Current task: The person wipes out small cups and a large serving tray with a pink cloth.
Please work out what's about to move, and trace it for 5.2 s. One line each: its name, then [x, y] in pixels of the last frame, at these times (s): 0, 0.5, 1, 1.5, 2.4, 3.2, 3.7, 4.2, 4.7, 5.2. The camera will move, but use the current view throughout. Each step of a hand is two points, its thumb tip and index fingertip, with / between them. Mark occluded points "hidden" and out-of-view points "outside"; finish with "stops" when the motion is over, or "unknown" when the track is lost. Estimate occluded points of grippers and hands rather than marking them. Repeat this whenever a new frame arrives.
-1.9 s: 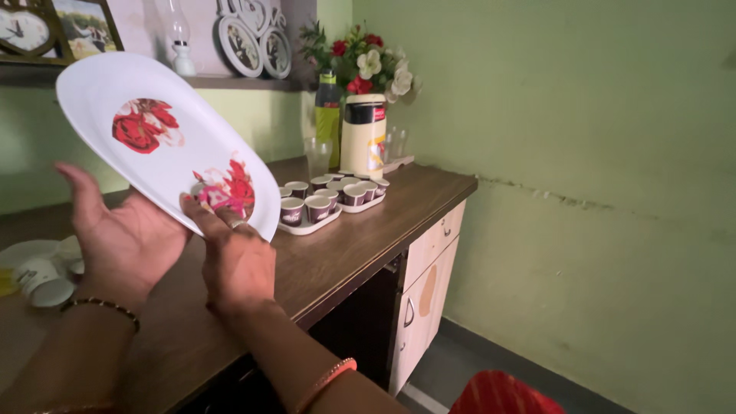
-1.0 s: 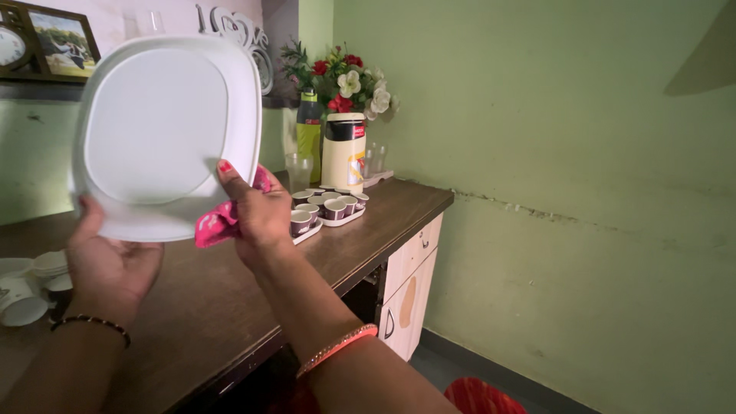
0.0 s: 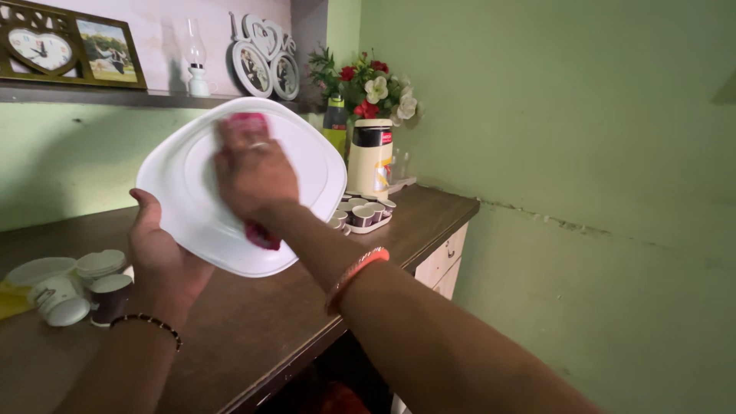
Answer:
white serving tray with red roses: [239, 186] [243, 195] [248, 186] [217, 196] [217, 190] [232, 186] [197, 187] [180, 173] [238, 161] [242, 170]
pink floral cloth: [248, 155] [227, 163] [173, 175] [292, 169] [255, 142] [165, 170] [216, 224] [253, 206] [233, 278] [235, 278]
left hand: [133, 188]/[187, 163] [121, 189]/[182, 164] [121, 189]/[170, 160] [92, 196]/[156, 163] [94, 198]/[153, 164] [104, 203]/[150, 171] [76, 202]/[135, 163] [92, 189]/[139, 156] [210, 194]/[216, 182] [218, 226]/[229, 225]
right hand: [219, 154]/[221, 120] [177, 145]/[178, 118] [153, 220]/[132, 180] [263, 156]/[285, 128] [219, 131]/[224, 107] [127, 201]/[130, 159] [199, 290]/[176, 233] [232, 242]/[228, 190] [262, 227]/[268, 202] [266, 223]/[270, 220]

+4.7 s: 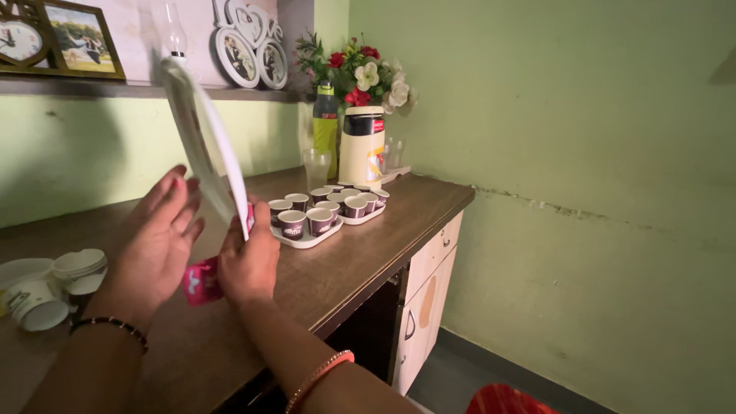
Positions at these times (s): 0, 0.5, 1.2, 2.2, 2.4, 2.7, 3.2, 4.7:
white serving tray with red roses: [207, 147] [218, 159] [165, 165] [162, 173] [169, 181] [179, 176] [211, 192] [184, 219]
pink floral cloth: [207, 276] [210, 276] [292, 209] [220, 228] [276, 201] [157, 210] [253, 138] [197, 255]
left hand: [177, 185]/[187, 172] [191, 219]/[205, 218] [104, 203]/[142, 188] [88, 200]/[144, 182] [93, 202]/[149, 177] [64, 200]/[155, 180] [97, 191]/[170, 179] [103, 220]/[136, 217]
right hand: [238, 219]/[244, 192] [242, 215]/[248, 211] [251, 212]/[297, 186] [199, 250]/[172, 238] [245, 187]/[248, 162] [153, 237]/[126, 204] [222, 141]/[230, 88] [232, 282]/[188, 256]

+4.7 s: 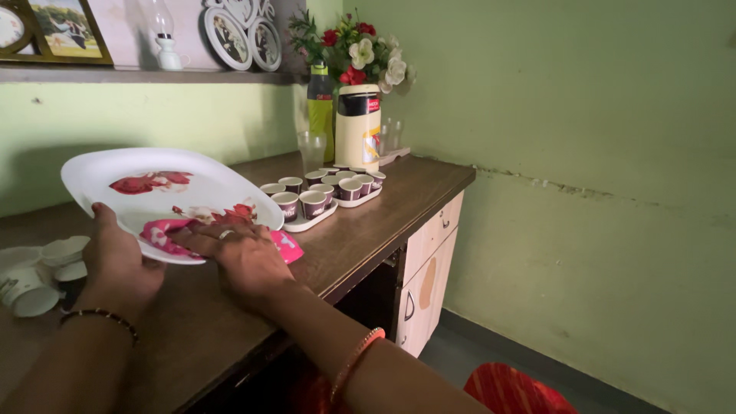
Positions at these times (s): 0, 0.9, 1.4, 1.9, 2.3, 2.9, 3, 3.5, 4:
white serving tray with red roses: [173, 201] [183, 224] [190, 237] stops
pink floral cloth: [190, 238] [207, 249] [226, 257] [240, 259] [256, 259] [229, 280] [222, 284] [210, 298] [198, 302]
purple paper cup: [71, 283] [71, 283] [71, 283] [71, 283] [71, 283] hidden hidden hidden [87, 284]
left hand: [96, 206]/[130, 203] [146, 209]/[81, 236] [180, 210]/[126, 216] [192, 214]/[158, 220] [191, 217]/[158, 206] [156, 240]/[168, 221] [151, 256]/[159, 232] [108, 297]/[119, 271] [113, 287]/[103, 255]
right hand: [225, 264]/[181, 239] [229, 261]/[195, 243] [232, 265]/[188, 246] [202, 263]/[191, 250] [191, 260]/[198, 236] [161, 281]/[170, 258] [144, 299]/[159, 266] [133, 304]/[126, 269] [129, 310]/[134, 282]

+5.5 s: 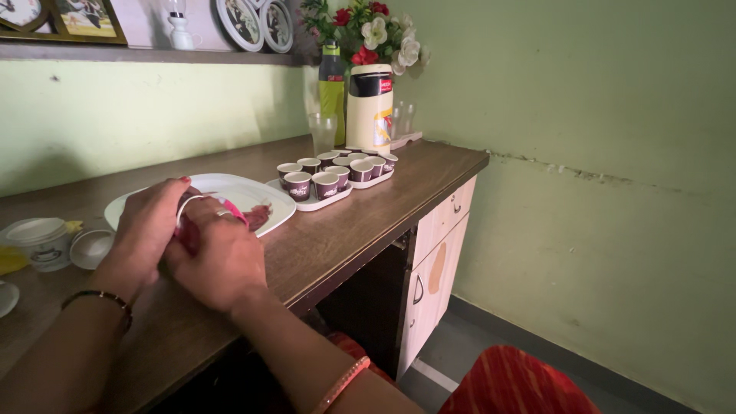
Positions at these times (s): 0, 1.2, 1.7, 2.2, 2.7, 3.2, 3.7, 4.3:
pink floral cloth: [224, 219] [238, 203] [230, 196] [251, 209] [263, 185] [213, 146] [234, 158] [228, 167]
purple paper cup: [193, 219] [184, 202] [186, 199] [187, 207] [197, 203] [191, 191] [184, 177] [168, 171]
left hand: [181, 181]/[194, 195] [167, 176]/[191, 188] [178, 181]/[196, 193] [193, 189]/[213, 190] [175, 169]/[189, 192] [190, 167]/[219, 180] [163, 153]/[203, 177] [176, 157]/[190, 168]
right hand: [172, 244]/[184, 221] [195, 202]/[206, 199] [191, 200]/[193, 192] [205, 192]/[211, 198] [205, 195]/[217, 192] [204, 225]/[174, 161] [217, 210]/[209, 157] [207, 220]/[192, 167]

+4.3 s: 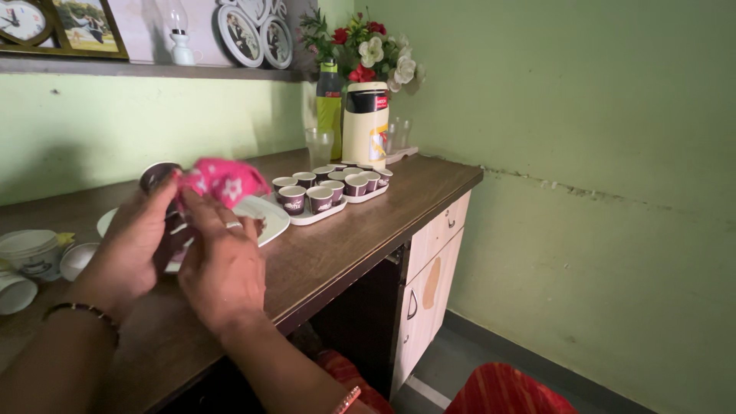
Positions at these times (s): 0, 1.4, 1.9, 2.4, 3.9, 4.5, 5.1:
pink floral cloth: [223, 184] [203, 266] [282, 245] [300, 246] [221, 287] [219, 264] [115, 175]
purple paper cup: [163, 187] [189, 199] [253, 196] [258, 208] [257, 219] stops
purple paper cup: [79, 262] [79, 262] [79, 262] [79, 262] hidden hidden [90, 223]
left hand: [172, 174]/[186, 184] [211, 198]/[201, 181] [230, 231]/[221, 195] [241, 248]/[234, 217] [126, 233]/[126, 207] [117, 240]/[115, 248] [85, 197]/[113, 190]
right hand: [201, 236]/[186, 184] [216, 240]/[217, 188] [254, 208]/[263, 194] [245, 227]/[271, 209] [149, 235]/[143, 222] [134, 253]/[121, 238] [107, 182]/[123, 162]

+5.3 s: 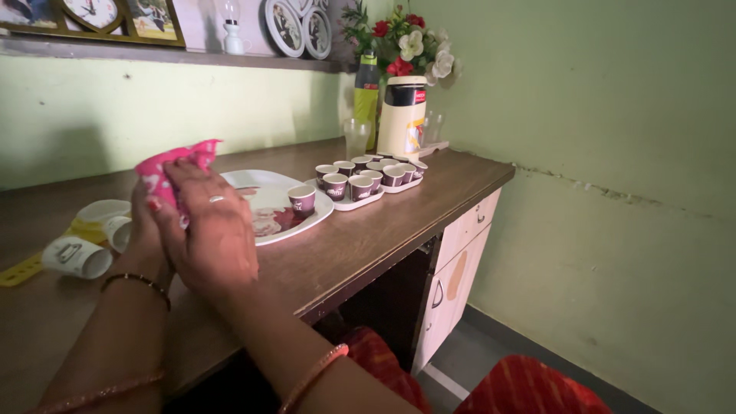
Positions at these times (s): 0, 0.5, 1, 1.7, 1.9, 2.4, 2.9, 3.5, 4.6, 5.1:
pink floral cloth: [176, 170] [281, 198] [253, 173] [243, 187] [247, 187] [245, 187] [240, 193] [244, 187] [288, 268] [282, 255]
purple paper cup: [203, 191] [263, 192] [224, 201] hidden hidden hidden [233, 200] [230, 193] [228, 185] [250, 184]
left hand: [161, 156]/[198, 160] [256, 200]/[271, 191] [227, 164]/[245, 171] [227, 184]/[241, 183] [233, 190]/[246, 186] [233, 177]/[254, 185] [232, 188]/[249, 190] [223, 180]/[242, 189] [213, 151]/[227, 177] [233, 164]/[241, 177]
right hand: [147, 201]/[167, 166] [286, 179]/[290, 177] [242, 181]/[249, 165] [220, 191]/[230, 192] [226, 190]/[236, 193] [234, 191]/[239, 199] [227, 193]/[234, 200] [243, 181]/[249, 190] [246, 211]/[273, 173] [253, 191]/[265, 164]

